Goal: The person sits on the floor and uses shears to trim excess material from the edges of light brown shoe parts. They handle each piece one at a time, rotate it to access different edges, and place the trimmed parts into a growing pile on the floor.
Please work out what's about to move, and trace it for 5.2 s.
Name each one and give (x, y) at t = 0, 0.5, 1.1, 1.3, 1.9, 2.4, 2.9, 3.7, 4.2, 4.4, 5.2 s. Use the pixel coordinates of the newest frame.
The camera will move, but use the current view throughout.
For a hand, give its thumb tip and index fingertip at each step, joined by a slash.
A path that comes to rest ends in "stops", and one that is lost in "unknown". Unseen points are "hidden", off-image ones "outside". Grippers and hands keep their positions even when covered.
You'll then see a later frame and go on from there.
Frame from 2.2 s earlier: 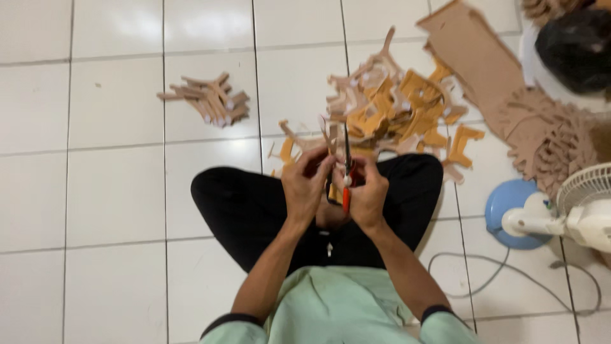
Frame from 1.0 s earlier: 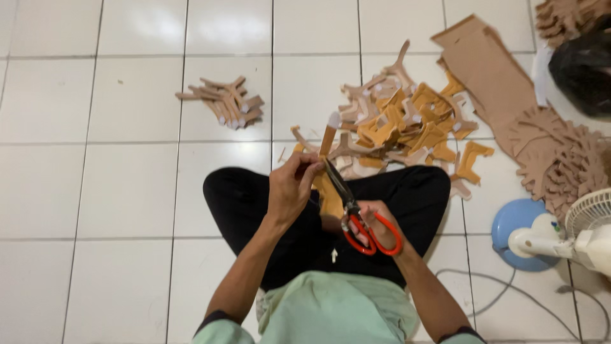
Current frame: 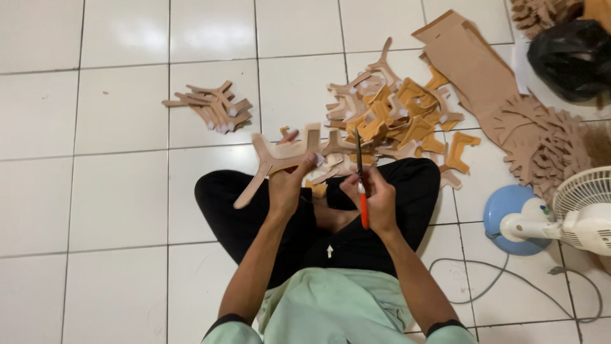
orange-handled shears: (361, 182) (339, 208) (339, 209) (339, 208) (339, 200) (342, 206) (350, 198) (350, 211) (349, 213) (347, 215) (344, 217)
light brown Y-shaped shoe part: (282, 161) (267, 172) (268, 171) (270, 171) (291, 173) (282, 156) (294, 146) (332, 149) (329, 150) (327, 151) (324, 158)
left hand: (310, 157)/(302, 140) (298, 165)/(294, 151) (300, 166)/(296, 152) (302, 166)/(298, 152) (317, 171)/(318, 165) (298, 164)/(302, 166) (297, 159)/(291, 152) (325, 166)/(323, 145) (323, 172)/(323, 147) (321, 175)/(321, 149) (318, 178)/(316, 155)
right hand: (343, 184)/(352, 170) (343, 214)/(329, 216) (340, 216)/(332, 218) (340, 216)/(332, 218) (344, 208)/(331, 207) (345, 214)/(335, 215) (348, 203)/(342, 212) (348, 217)/(340, 218) (352, 222)/(346, 228) (348, 224)/(346, 232) (344, 226)/(344, 237)

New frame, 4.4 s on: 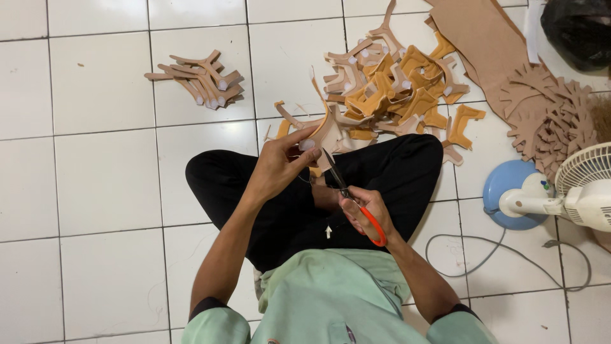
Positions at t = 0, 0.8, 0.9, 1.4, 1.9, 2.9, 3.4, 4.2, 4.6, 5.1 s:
orange-handled shears: (346, 193) (343, 196) (342, 196) (338, 194) (340, 191) (339, 185) (344, 195) (346, 170) (362, 167) (322, 240)
light brown Y-shaped shoe part: (326, 127) (322, 135) (322, 133) (317, 129) (320, 124) (316, 133) (318, 141) (342, 155) (287, 129) (328, 113)
left hand: (319, 152)/(318, 124) (316, 156)/(314, 131) (315, 156)/(313, 133) (306, 145)/(309, 131) (314, 154)/(311, 137) (313, 141)/(311, 132) (305, 137)/(302, 126) (327, 156)/(324, 150) (279, 120)/(279, 117) (318, 109)/(323, 86)
right hand: (346, 203)/(345, 210) (343, 205)/(342, 215) (342, 206)/(342, 216) (339, 201)/(333, 209) (340, 198)/(331, 200) (340, 191)/(329, 197) (345, 196)/(336, 205) (347, 175)/(335, 184) (355, 170)/(350, 180) (313, 267)/(306, 230)

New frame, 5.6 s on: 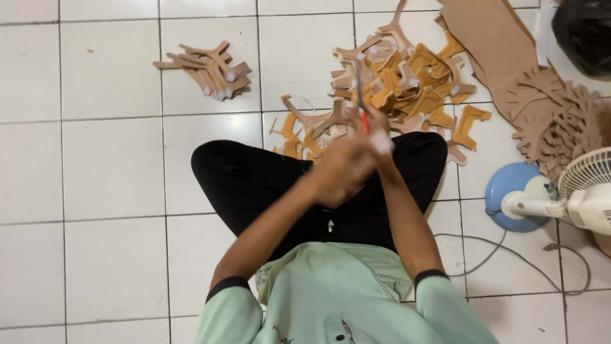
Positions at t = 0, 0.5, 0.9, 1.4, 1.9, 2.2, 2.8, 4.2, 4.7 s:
orange-handled shears: (363, 108) (357, 147) (340, 158) (342, 142) (335, 134) (336, 185) (342, 182) (353, 180) (348, 176)
light brown Y-shaped shoe part: (358, 158) (296, 128) (295, 124) (330, 170) (276, 142) (309, 116) (307, 140) (298, 147) (217, 52)
left hand: (367, 164)/(371, 160) (312, 121)/(316, 115) (306, 115)/(308, 110) (341, 175)/(358, 158) (292, 135)/(294, 126) (317, 118)/(311, 111) (313, 142)/(307, 133) (294, 142)/(282, 123) (248, 85)/(234, 78)
right hand: (349, 107)/(352, 109) (348, 150)/(346, 160) (335, 166)/(331, 170) (331, 142)/(332, 146) (324, 153)/(327, 150) (320, 194)/(319, 184) (341, 193)/(336, 192) (354, 188)/(344, 195) (351, 182)/(339, 191)

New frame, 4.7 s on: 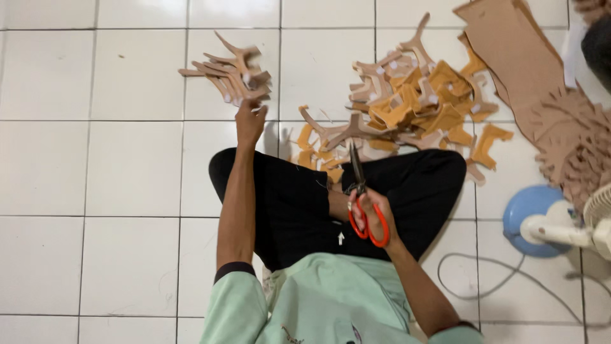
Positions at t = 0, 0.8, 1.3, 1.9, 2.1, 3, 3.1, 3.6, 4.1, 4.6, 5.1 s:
orange-handled shears: (361, 189) (398, 158) (361, 152) (397, 170) (370, 181) (399, 161) (397, 156) (373, 176) (364, 180) (379, 159) (369, 169)
light brown Y-shaped shoe part: (353, 129) (370, 151) (342, 157) (360, 158) (342, 136) (365, 158) (367, 162) (332, 141) (335, 153) (343, 118) (338, 141)
left hand: (267, 94)/(254, 86) (342, 143)/(346, 138) (336, 147)/(339, 141) (334, 155)/(345, 148) (327, 134)/(326, 132) (345, 156)/(347, 148) (347, 162)/(350, 151) (318, 144)/(316, 132) (326, 152)/(324, 139) (346, 167)/(343, 157) (342, 152)/(345, 150)
right hand: (363, 195)/(351, 204) (372, 158)/(394, 147) (346, 155)/(354, 143) (378, 168)/(389, 162) (375, 186)/(355, 187) (381, 172)/(381, 163) (371, 165)/(379, 155) (356, 181)/(372, 164) (348, 192)/(371, 171) (359, 169)/(366, 154) (354, 165)/(364, 155)

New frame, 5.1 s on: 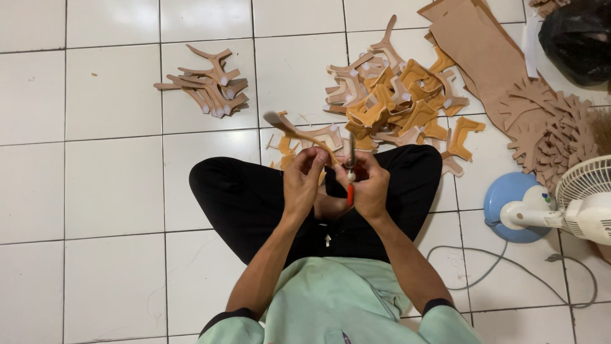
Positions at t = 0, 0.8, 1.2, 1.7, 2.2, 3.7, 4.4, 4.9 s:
orange-handled shears: (350, 169) (343, 197) (364, 145) (350, 159) (360, 161) (348, 180) (341, 195) (348, 185)
light brown Y-shaped shoe part: (317, 143) (298, 125) (333, 153) (339, 154) (323, 162) (261, 150) (260, 161) (272, 151)
left hand: (323, 155)/(326, 152) (308, 150)/(308, 150) (333, 178)/(337, 180) (336, 149)/(332, 138) (317, 150)/(318, 149) (291, 140)/(282, 127) (296, 153)/(293, 139) (303, 145)/(299, 127)
right hand: (335, 166)/(345, 156) (358, 189)/(336, 210) (339, 153)/(347, 141) (336, 154)/(354, 140) (340, 169)/(347, 157) (341, 185)/(335, 182) (341, 205)/(334, 208) (345, 190)/(341, 198)

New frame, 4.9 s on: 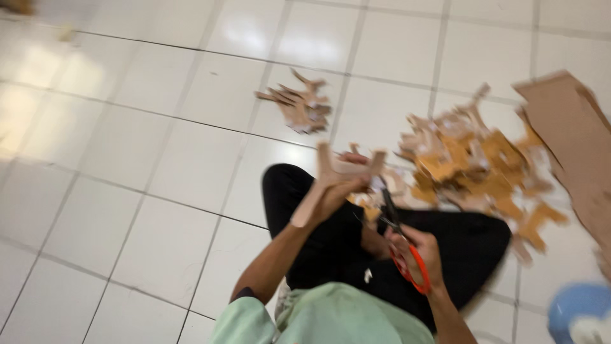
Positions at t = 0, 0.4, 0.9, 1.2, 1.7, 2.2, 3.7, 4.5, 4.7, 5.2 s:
orange-handled shears: (398, 232) (408, 218) (416, 211) (416, 208) (415, 206) (415, 209) (360, 217) (371, 214) (373, 214) (376, 218)
light brown Y-shaped shoe part: (336, 176) (352, 162) (375, 176) (375, 173) (378, 175) (365, 148) (293, 166) (314, 163) (322, 161) (323, 150)
left hand: (368, 178)/(368, 161) (382, 163)/(385, 153) (405, 179)/(407, 170) (403, 177)/(406, 169) (407, 180)/(409, 170) (394, 168)/(400, 158) (322, 171)/(326, 165) (342, 175)/(341, 168) (346, 170)/(344, 163) (348, 168)/(347, 160)
right hand: (395, 236)/(387, 244) (403, 221)/(394, 225) (425, 213)/(402, 217) (423, 213)/(401, 218) (422, 210)/(400, 214) (413, 210)/(400, 214) (354, 223)/(350, 221) (366, 218)/(359, 219) (367, 218)/(361, 219) (373, 225)/(362, 222)

